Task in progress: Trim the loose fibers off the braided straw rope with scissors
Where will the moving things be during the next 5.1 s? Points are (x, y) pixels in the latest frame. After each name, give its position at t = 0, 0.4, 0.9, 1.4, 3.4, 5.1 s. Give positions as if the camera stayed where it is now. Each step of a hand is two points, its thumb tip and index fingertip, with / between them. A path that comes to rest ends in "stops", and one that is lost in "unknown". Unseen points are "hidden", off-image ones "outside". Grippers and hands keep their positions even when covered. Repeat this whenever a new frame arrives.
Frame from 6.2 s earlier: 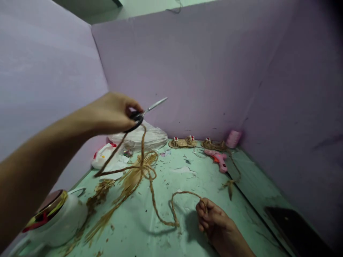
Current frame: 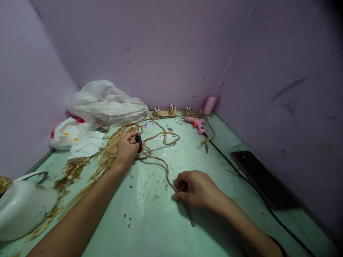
black-handled scissors: (138, 136) (129, 132) (116, 144) (142, 145) (145, 196) (135, 203)
long braided straw rope: (153, 158) (146, 156) (144, 153) (147, 152) (131, 156) (199, 82)
left hand: (149, 142)/(142, 135) (134, 139)/(130, 130) (113, 149)/(117, 143) (140, 150)/(139, 148) (133, 202)/(137, 197) unknown
right hand: (175, 198)/(177, 191) (180, 196)/(182, 195) (183, 166)/(184, 167) (184, 161)/(186, 164) (168, 154)/(173, 153) (243, 35)/(244, 38)

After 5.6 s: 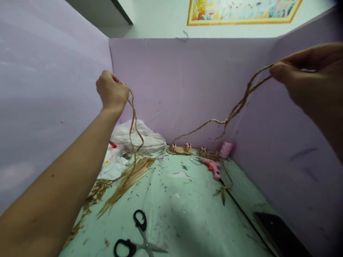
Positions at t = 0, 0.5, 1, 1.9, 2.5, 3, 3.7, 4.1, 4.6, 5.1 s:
black-handled scissors: (144, 246) (144, 246) (144, 246) (144, 246) (140, 228) (121, 209) stops
long braided straw rope: (209, 123) (163, 176) (167, 173) (162, 164) (168, 171) stops
left hand: (124, 86)/(119, 83) (141, 99)/(134, 101) (180, 193)/(175, 198) (163, 181)/(165, 180) (145, 229)/(141, 230) (178, 213)/(173, 218) (175, 226)/(173, 234) (175, 230)/(173, 239) (175, 238)/(173, 252) (175, 242)/(166, 254)
right hand: (273, 66)/(270, 66) (224, 129)/(222, 129) (191, 191)/(190, 174) (190, 184)/(177, 196) (197, 211)/(197, 208) (184, 236)/(178, 220) (193, 246)/outside (191, 230)/(188, 224) (191, 218)/(191, 222) (193, 219)/(193, 225)

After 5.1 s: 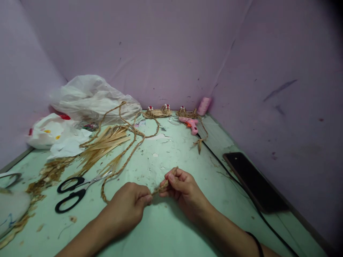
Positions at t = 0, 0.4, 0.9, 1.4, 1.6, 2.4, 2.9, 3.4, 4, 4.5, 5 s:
black-handled scissors: (87, 186) (87, 186) (87, 186) (87, 186) (87, 186) (87, 186) (87, 186) (87, 186) (84, 188) (95, 190) (106, 192)
short braided straw rope with frayed end: (206, 135) (206, 135) (206, 135) (206, 135) (206, 135) (205, 138) (190, 183) (162, 214) (171, 205) (175, 211) (176, 211)
left hand: (152, 197)/(142, 210) (152, 190)/(148, 203) (153, 188)/(147, 202) (151, 184)/(150, 196) (147, 184)/(143, 198) (132, 154)/(136, 148) (145, 162)/(148, 160) (150, 184)/(150, 185) (58, 200)/(76, 192) unknown
right hand: (168, 174)/(168, 179) (174, 165)/(172, 170) (173, 161)/(173, 166) (175, 160)/(176, 165) (175, 162)/(179, 169) (198, 123)/(201, 124) (177, 157)/(179, 161) (150, 186)/(149, 194) (158, 177)/(160, 179) (162, 173)/(162, 176) (168, 169)/(167, 168)

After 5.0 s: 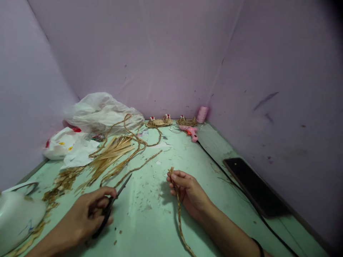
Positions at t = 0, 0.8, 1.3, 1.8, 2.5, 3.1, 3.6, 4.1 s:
black-handled scissors: (114, 198) (158, 194) (163, 191) (164, 192) (166, 194) (165, 196) (163, 196) (138, 186)
short braided straw rope with frayed end: (179, 214) (183, 209) (175, 201) (176, 200) (166, 177) (163, 178) (161, 184) (172, 195)
left hand: (111, 214)/(115, 203) (156, 206)/(163, 204) (154, 207)/(159, 208) (154, 210)/(155, 209) (163, 209)/(165, 205) (165, 215)/(166, 216) (162, 220)/(166, 219) (135, 193)/(136, 195)
right hand: (170, 175)/(170, 175) (173, 173)/(173, 179) (169, 177)/(169, 182) (169, 178)/(171, 185) (166, 179)/(168, 186) (167, 185)/(167, 192) (167, 189)/(167, 199) (166, 177)/(165, 181)

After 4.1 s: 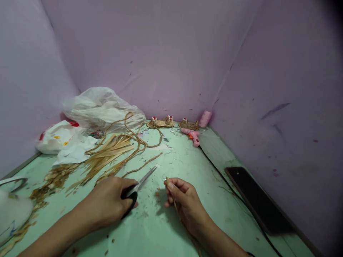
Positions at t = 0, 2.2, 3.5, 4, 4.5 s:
short braided straw rope with frayed end: (176, 207) (150, 201) hidden hidden hidden
left hand: (132, 198)/(133, 200) (152, 214)/(155, 218) (178, 138)/(177, 133) (192, 171)/(185, 173) (162, 194)/(159, 192)

